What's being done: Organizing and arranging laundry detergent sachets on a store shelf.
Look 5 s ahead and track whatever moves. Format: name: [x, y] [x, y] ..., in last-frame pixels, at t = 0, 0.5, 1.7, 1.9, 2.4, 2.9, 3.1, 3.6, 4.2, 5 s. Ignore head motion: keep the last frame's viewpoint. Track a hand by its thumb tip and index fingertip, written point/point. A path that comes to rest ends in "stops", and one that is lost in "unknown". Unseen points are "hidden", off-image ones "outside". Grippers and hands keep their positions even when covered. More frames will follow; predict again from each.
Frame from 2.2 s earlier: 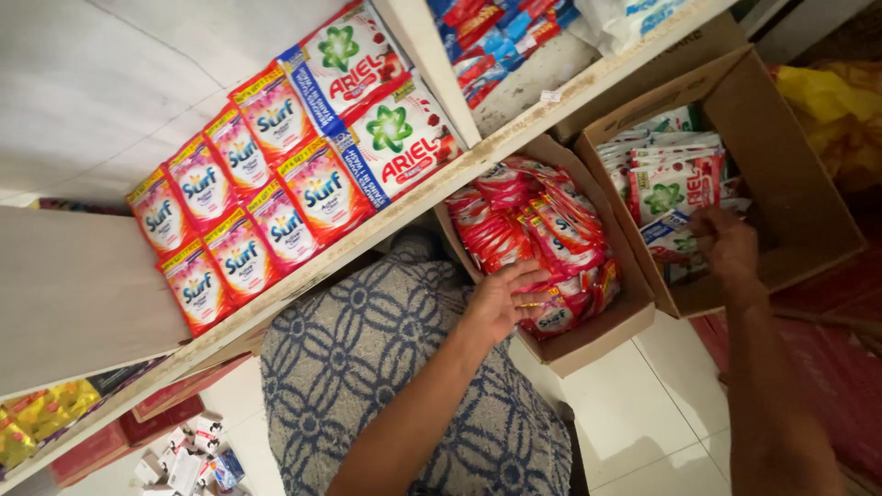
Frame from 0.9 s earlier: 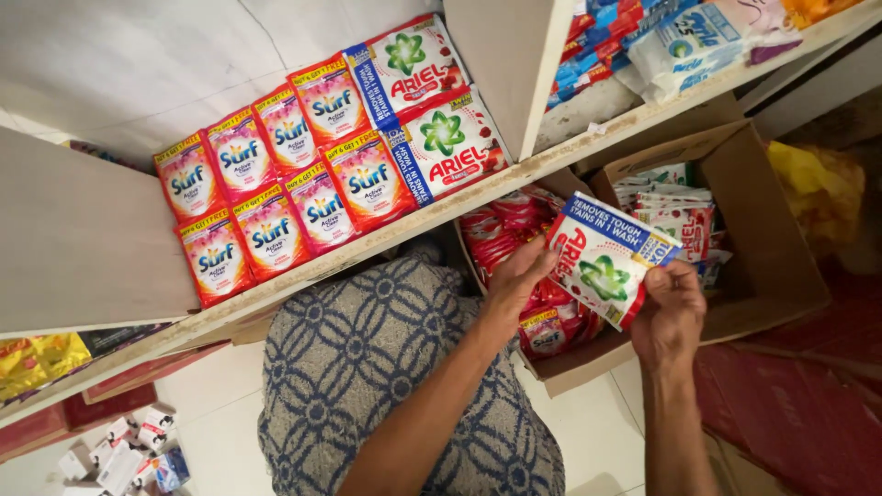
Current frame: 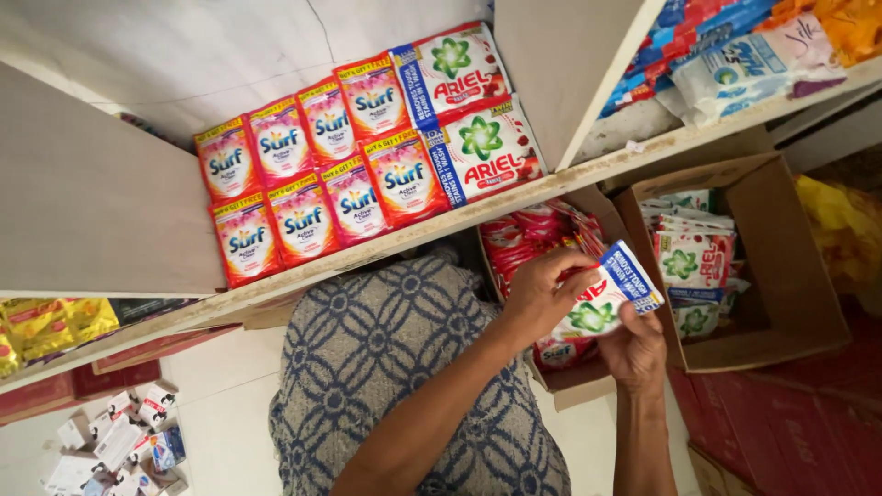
red and white Ariel sachet bundle: [601, 296] [584, 289] [571, 305] [573, 294] [580, 287] [562, 277] [557, 285] [565, 290] [572, 277] [488, 231]
left hand: [596, 278]/[593, 265] [562, 279]/[553, 268] [547, 291]/[552, 273] [547, 277]/[551, 267] [557, 288]/[562, 272] [562, 293]/[547, 226] [575, 304]/[574, 290] [532, 246]/[536, 250] [527, 253]/[525, 246] [457, 229]/[466, 211]
right hand: [628, 305]/[623, 279] [631, 303]/[630, 288] [604, 307]/[603, 299] [604, 289]/[600, 280] [625, 276]/[618, 271] [598, 298]/[598, 286] [577, 305]/[578, 291] [612, 296]/[614, 285] [631, 270]/[630, 268] [542, 246]/[546, 214]

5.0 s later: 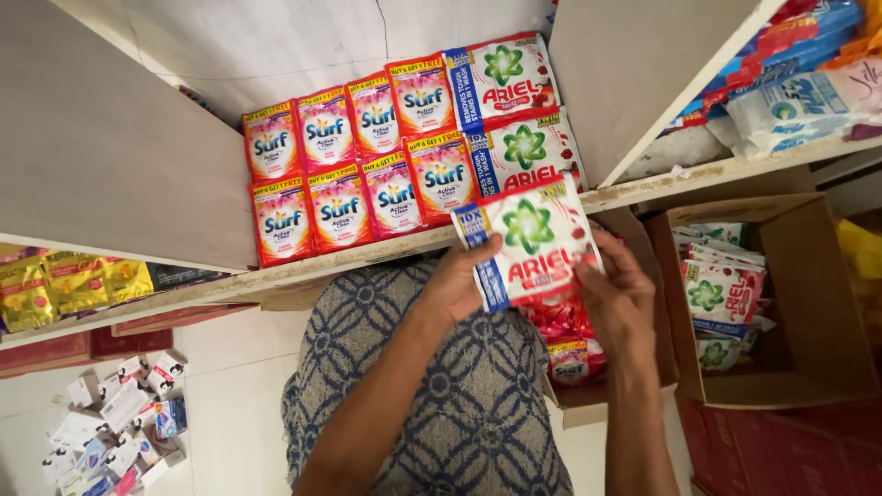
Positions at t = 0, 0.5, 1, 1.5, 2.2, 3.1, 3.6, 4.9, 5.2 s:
red and white Ariel sachet bundle: [529, 244] [519, 163] [527, 156] stops
left hand: [499, 238]/[508, 222] [488, 181]/[482, 140] [493, 174]/[493, 135] [492, 184]/[490, 145] [495, 188]/[482, 149] [494, 192]/[483, 147] [492, 191]/[483, 148] [522, 204]/[503, 157] [515, 203]/[502, 158]
right hand: [583, 265]/[590, 234] [568, 185]/[563, 162] [563, 188]/[568, 157] [560, 201]/[565, 168] [525, 195]/[540, 179] [516, 204]/[528, 184] [505, 212]/[523, 193] [554, 281]/[552, 269] [565, 298]/[565, 292]

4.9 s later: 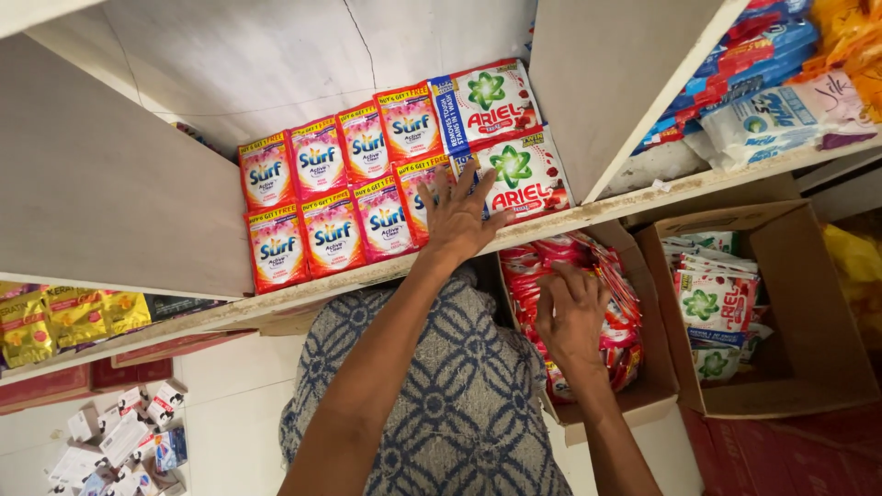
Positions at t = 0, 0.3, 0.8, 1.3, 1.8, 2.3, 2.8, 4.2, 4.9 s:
green and white Ariel sachet bundle with yellow strip: [715, 364] [715, 364] [715, 364] [715, 364] [715, 364] [715, 364] [720, 346] [713, 337] [723, 312]
left hand: [511, 217]/[491, 172] [505, 216]/[491, 173] [501, 210]/[498, 180] [549, 258]/[547, 257] [643, 379]/[661, 342] [616, 382]/[627, 348] [616, 385]/[627, 353] [609, 381]/[619, 355] [619, 343]/[609, 319]
right hand: [545, 291]/[542, 279] [557, 308]/[557, 302] [555, 353]/[561, 347] [610, 342]/[613, 341] [690, 342]/[692, 332] [679, 350]/[691, 334] [684, 345]/[690, 339] [733, 349]/[734, 337] [787, 316]/[785, 317]

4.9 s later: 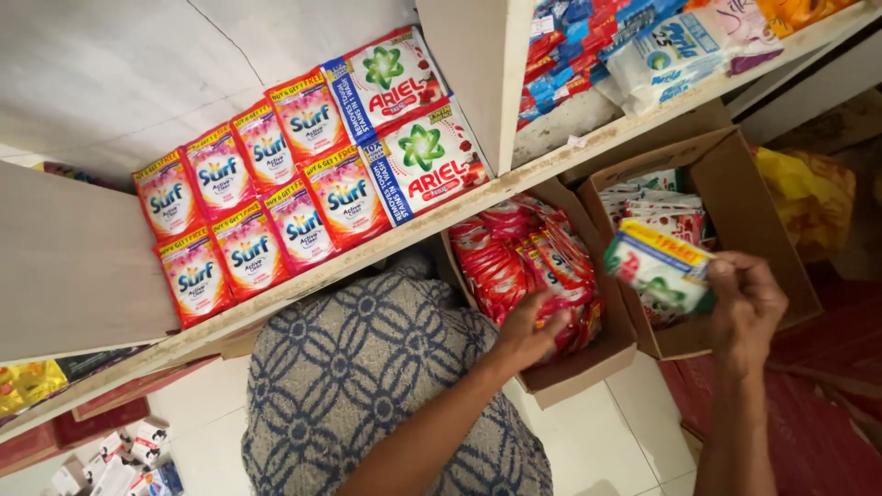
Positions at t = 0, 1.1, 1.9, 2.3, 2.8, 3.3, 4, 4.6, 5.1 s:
green and white Ariel sachet bundle with yellow strip: [659, 269] [565, 300] [557, 296] [550, 300] [554, 295] [552, 293] [522, 296] [498, 291] [502, 288]
left hand: [565, 315]/[556, 291] [527, 281]/[531, 278] [528, 281]/[531, 279] [529, 280]/[528, 281] [533, 285]/[536, 285] [528, 281]/[532, 282] [516, 283]/[518, 276] [482, 269]/[485, 259] [487, 272]/[487, 264]
right hand: [718, 263]/[717, 264] [607, 301]/[610, 295] [569, 307]/[576, 285] [548, 306]/[557, 290] [550, 292]/[559, 277] [543, 298]/[555, 284] [539, 293]/[543, 277] [544, 275]/[549, 280] [560, 279]/[561, 275]

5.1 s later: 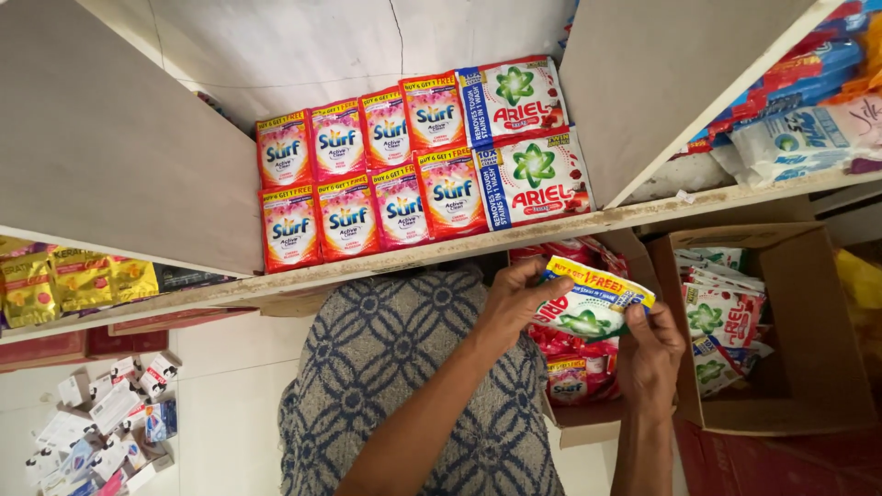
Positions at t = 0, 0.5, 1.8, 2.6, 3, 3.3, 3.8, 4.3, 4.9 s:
green and white Ariel sachet bundle with yellow strip: [590, 300] [580, 306] [589, 315] [573, 314] [574, 317] [577, 325] [577, 314] [578, 306] [568, 323]
left hand: [568, 285]/[566, 278] [561, 280]/[564, 264] [583, 322]/[575, 306] [572, 304]/[573, 291] [573, 308]/[571, 293] [575, 320]/[566, 303] [568, 318]/[556, 300] [555, 311]/[553, 295] [532, 314]/[540, 306]
right hand: [637, 307]/[637, 304] [625, 323]/[630, 309] [610, 299]/[611, 294] [584, 314]/[591, 301] [590, 305]/[599, 291] [588, 303]/[592, 303] [580, 316]/[584, 304] [610, 321]/[631, 286] [617, 316]/[616, 315]

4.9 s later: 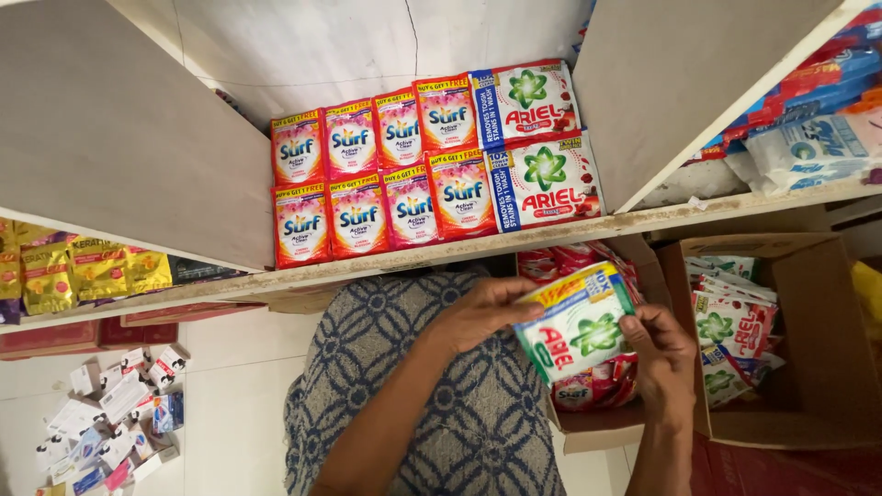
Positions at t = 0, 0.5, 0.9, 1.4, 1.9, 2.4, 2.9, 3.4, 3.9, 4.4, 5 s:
green and white Ariel sachet bundle with yellow strip: [577, 324] [550, 333] [556, 325] [553, 321] [531, 300] [517, 258] [514, 194] [522, 110] [528, 94] [534, 85] [527, 97]
left hand: [542, 314]/[550, 306] [544, 329]/[550, 314] [532, 292]/[541, 295] [511, 275]/[530, 286] [479, 264]/[508, 267] [494, 266]/[493, 250] [486, 216]/[476, 179] [491, 135]/[488, 98] [494, 124]/[499, 101] [497, 119]/[501, 93] [495, 138]/[492, 129]
right hand: [627, 320]/[626, 318] [608, 340]/[608, 318] [608, 324]/[609, 308] [613, 304]/[609, 297] [567, 318]/[568, 292] [552, 294]/[561, 250] [551, 226]/[553, 206] [558, 142]/[555, 127] [559, 123]/[570, 99] [563, 129]/[571, 98] [542, 158]/[546, 129]

